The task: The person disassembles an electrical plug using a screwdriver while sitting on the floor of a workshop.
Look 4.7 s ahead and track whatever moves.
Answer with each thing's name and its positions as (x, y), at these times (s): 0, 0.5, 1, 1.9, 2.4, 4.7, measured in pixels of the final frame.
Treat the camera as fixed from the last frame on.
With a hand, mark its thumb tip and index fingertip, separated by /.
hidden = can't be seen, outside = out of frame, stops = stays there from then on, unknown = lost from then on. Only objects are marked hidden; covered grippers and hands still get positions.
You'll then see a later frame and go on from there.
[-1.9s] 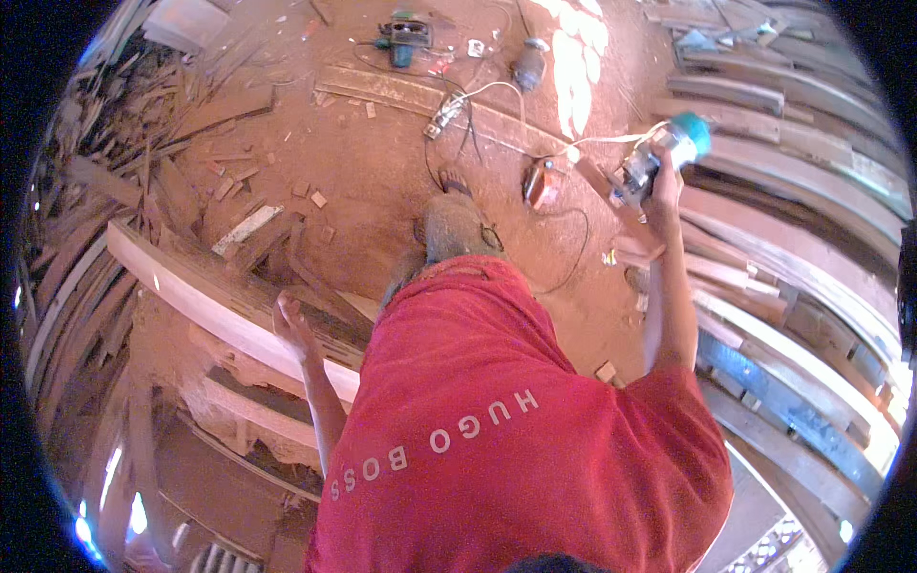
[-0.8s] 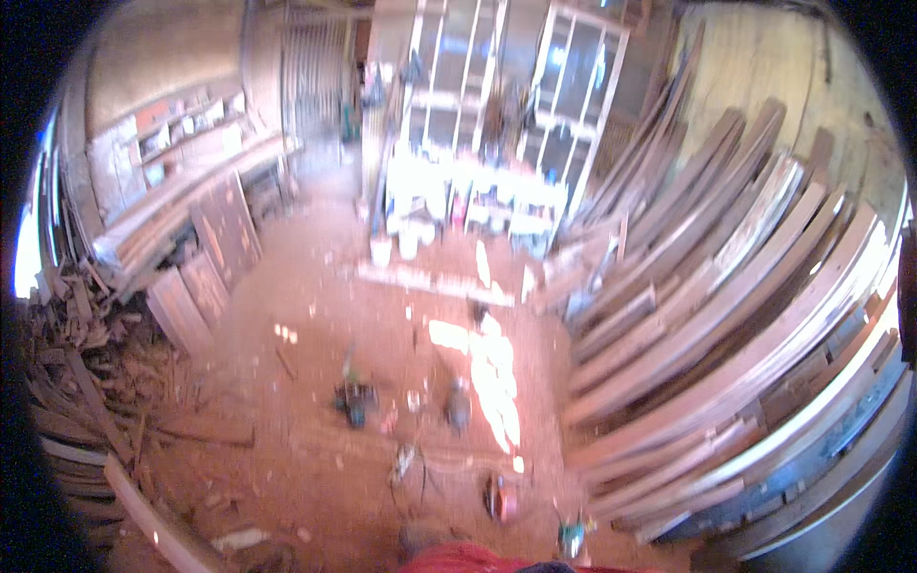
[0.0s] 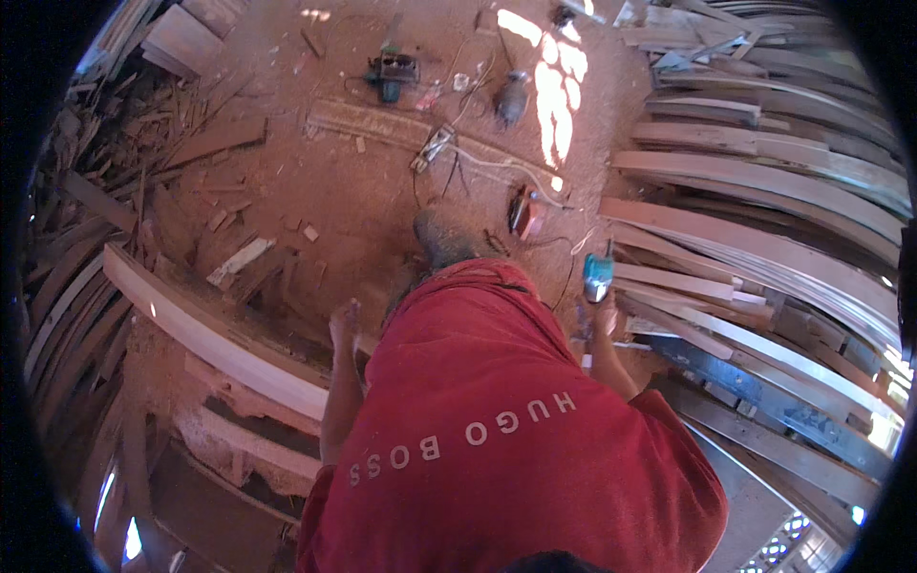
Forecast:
teal trim router with wooden guide: (596, 284) (704, 205) (612, 198) (586, 252) (567, 273) (524, 184)
white power cord with plug: (552, 198) (576, 165) (531, 108) (514, 138) (542, 134) (467, 144)
left hand: (356, 303)/(353, 311) (355, 312)/(349, 313) (412, 214)/(400, 220) (423, 143)/(420, 146) (439, 126)/(437, 132) (409, 159)/(409, 158)
right hand: (579, 296)/(605, 291) (680, 185)/(706, 193) (597, 178)/(619, 179) (571, 224)/(589, 222) (558, 246)/(575, 241) (455, 129)/(457, 125)

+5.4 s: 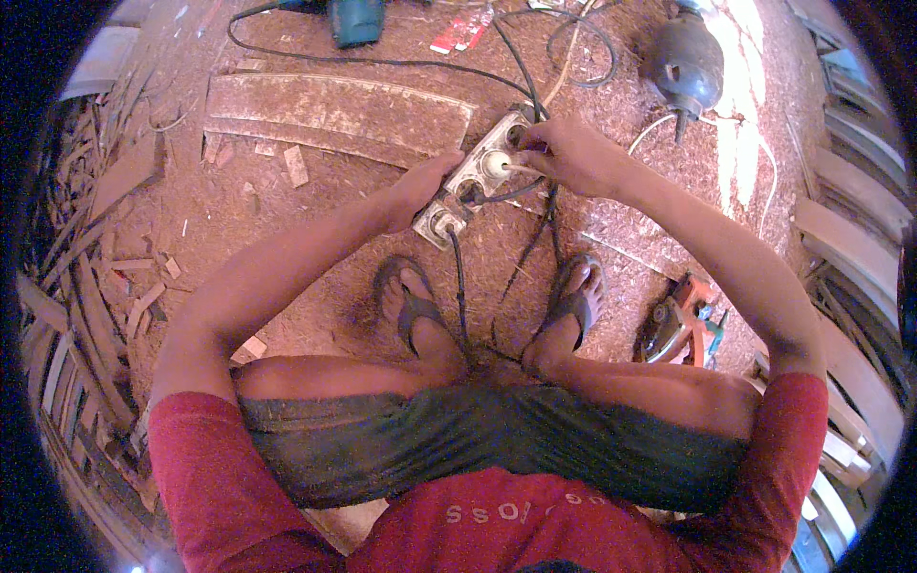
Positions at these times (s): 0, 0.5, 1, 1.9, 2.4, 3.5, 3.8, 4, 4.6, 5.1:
white power cord with plug: (502, 165) (517, 168) (513, 168) (555, 154) (541, 144) (522, 47) (517, 63) (514, 59) (493, 21) (502, 10)
white power strip: (474, 178) (488, 177) (494, 170) (525, 158) (519, 140) (491, 148) stops
left hand: (465, 160)/(487, 180) (483, 160)/(476, 168) (497, 171)/(482, 167) (533, 154)/(505, 145) (527, 151)/(495, 133) (504, 71)/(504, 4) (482, 72)/(504, 28) (464, 59)/(499, 14) (420, 30)/outside (436, 18)/outside
right hand: (525, 160)/(527, 153) (523, 190)/(541, 160) (513, 184)/(537, 160) (557, 173)/(575, 149) (539, 163)/(568, 147) (586, 85)/(588, 69) (595, 110)/(589, 95) (598, 109)/(597, 97) (598, 110)/(614, 60) (608, 92)/(624, 70)

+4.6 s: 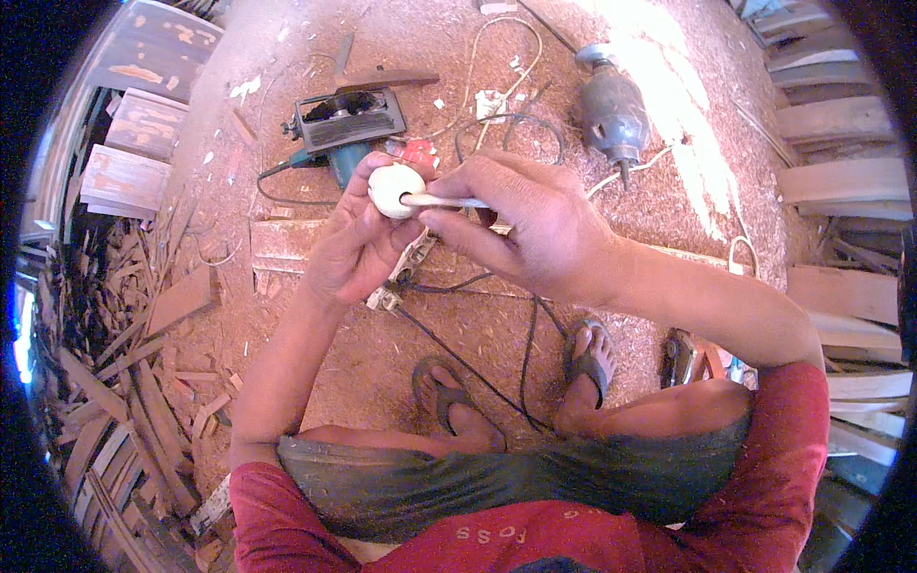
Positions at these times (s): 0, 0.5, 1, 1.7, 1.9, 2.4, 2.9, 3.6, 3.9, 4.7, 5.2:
white power cord with plug: (398, 191) (399, 184) (400, 177) (389, 159) (388, 159) (388, 163) (394, 168) (380, 172) (375, 180) (482, 157) (608, 164)
left hand: (367, 207)/(385, 155) (369, 201)/(387, 151) (365, 191)/(388, 146) (355, 177)/(372, 124) (355, 178)/(371, 123) (350, 176)/(373, 123) (357, 173)/(388, 136) (341, 186)/(370, 137) (328, 157)/(373, 155) (288, 129)/(300, 119) (437, 206)/(431, 186)
right hand: (443, 226)/(442, 195) (446, 213)/(452, 196) (445, 214)/(454, 194) (440, 195)/(431, 170) (440, 196)/(435, 172) (442, 207)/(449, 182) (442, 208)/(453, 185) (426, 192)/(448, 189) (442, 206)/(442, 191) (596, 136)/(597, 112) (749, 285)/(749, 293)

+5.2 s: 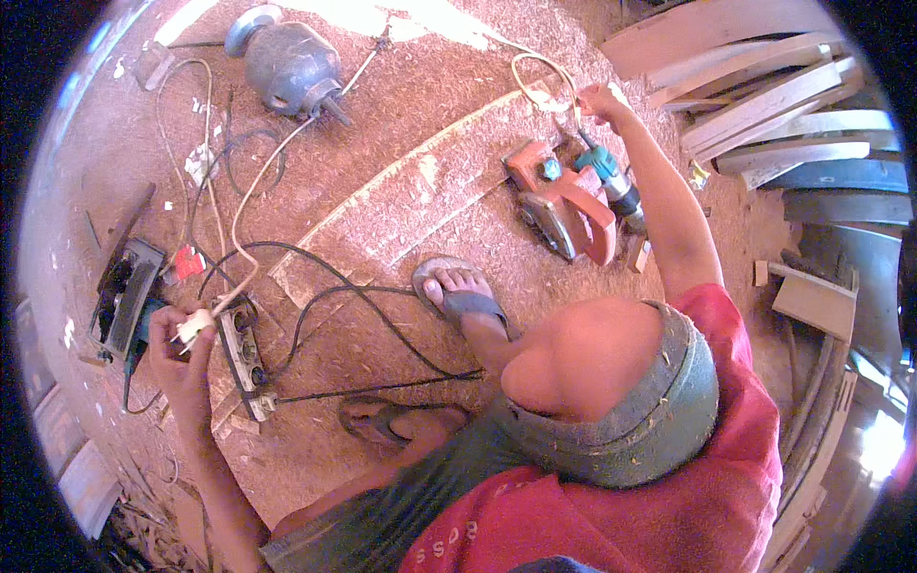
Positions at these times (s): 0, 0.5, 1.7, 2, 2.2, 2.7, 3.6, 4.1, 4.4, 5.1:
white power cord with plug: (308, 123) (316, 116) (372, 65) (377, 59) (383, 58) (389, 59) (355, 201) (317, 228) (297, 250) (290, 238)
left hand: (203, 329)/(185, 321) (249, 321)/(231, 310) (254, 310)/(236, 301) (256, 317)/(237, 309) (260, 314)/(242, 307) (288, 332)/(272, 315) (294, 282)/(312, 259) (263, 258)/(252, 219) (269, 268)/(265, 243) (255, 269)/(262, 242)
right hand: (570, 92)/(577, 98) (564, 101)/(571, 107) (586, 113)/(583, 112) (589, 64)/(585, 68) (593, 33)/(575, 42) outside (398, 149)/(366, 151) (341, 246)/(329, 256) (331, 250)/(318, 263) (328, 226)/(319, 227)

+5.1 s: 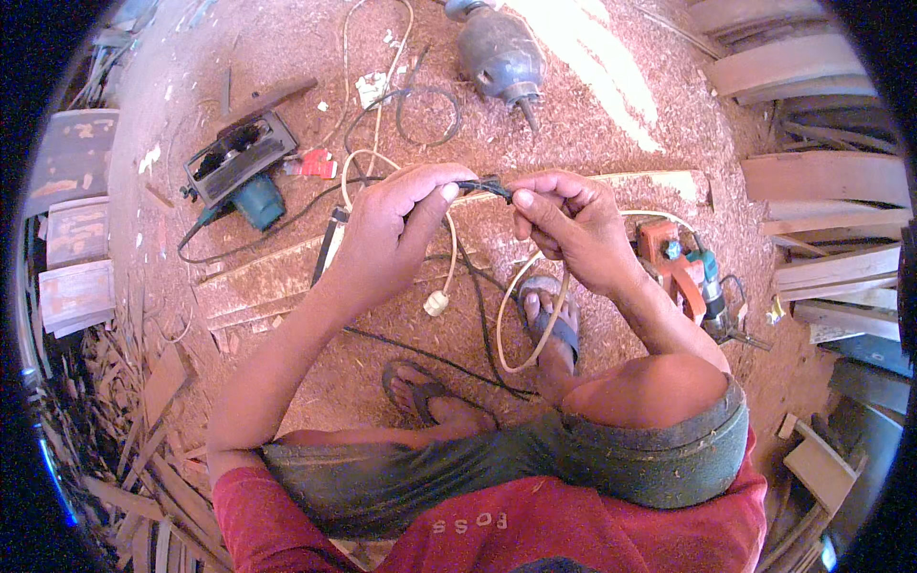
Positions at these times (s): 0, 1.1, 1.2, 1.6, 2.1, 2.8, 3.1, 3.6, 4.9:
white power cord with plug: (487, 188) (440, 136) (438, 110) (405, 63) (440, 68) (501, 98) (524, 58) (598, 119) (644, 117)
left hand: (451, 192)/(462, 176) (380, 140)/(378, 125) (319, 123)/(319, 111) (132, 171)/(131, 155) (90, 211)/(85, 207) (196, 209)/(192, 222) (252, 198)/(243, 192) (621, 148)/(619, 140) (677, 156)/(670, 169)
right hand: (521, 197)/(508, 193) (564, 165)/(550, 158) (593, 160)/(580, 156) (749, 126)/(735, 139) (704, 111)/(708, 148) (704, 151)/(696, 184) (686, 169)/(673, 183) (668, 180)/(664, 180) (677, 209)/(688, 190)

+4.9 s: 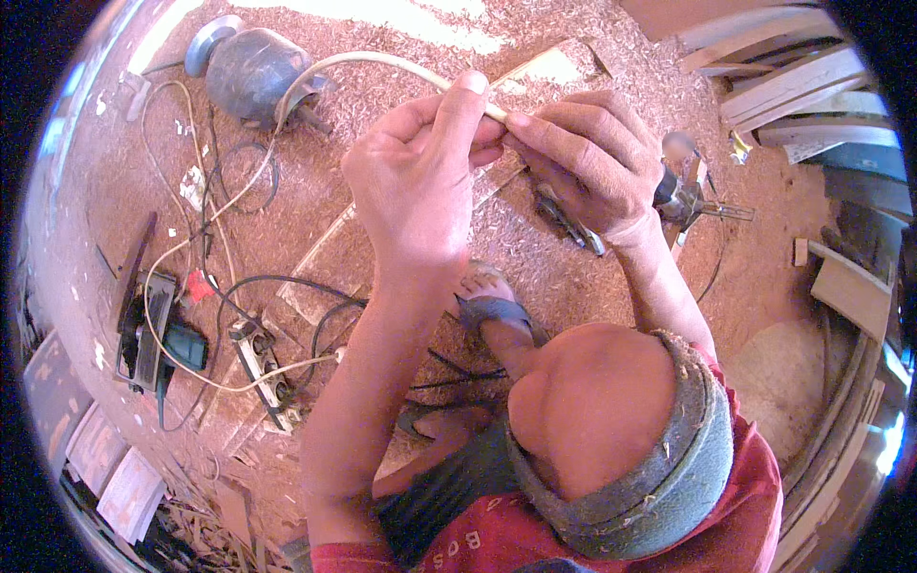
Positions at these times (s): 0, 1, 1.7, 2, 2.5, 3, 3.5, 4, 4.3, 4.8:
white power cord with plug: (387, 60) (374, 75) (389, 98) (388, 109) (385, 118) (356, 128) (339, 125) (333, 125) (329, 124) (332, 115)
left hand: (471, 80)/(480, 99) (472, 102)/(476, 120) (458, 114)/(474, 119) (453, 121)/(474, 119) (444, 128)/(469, 109) (429, 134)/(441, 112) (310, 119)/(328, 98) (291, 124)/(315, 93) (285, 128)/(298, 92) (246, 126)/(257, 101)
right hand: (526, 145)/(518, 119) (514, 166)/(511, 145) (518, 169)/(510, 142) (521, 170)/(513, 159) (514, 169)/(505, 146) (510, 165)/(497, 152) (504, 168)/(489, 152) (497, 165)/(493, 153) (501, 156)/(502, 139) (548, 140)/(552, 108)

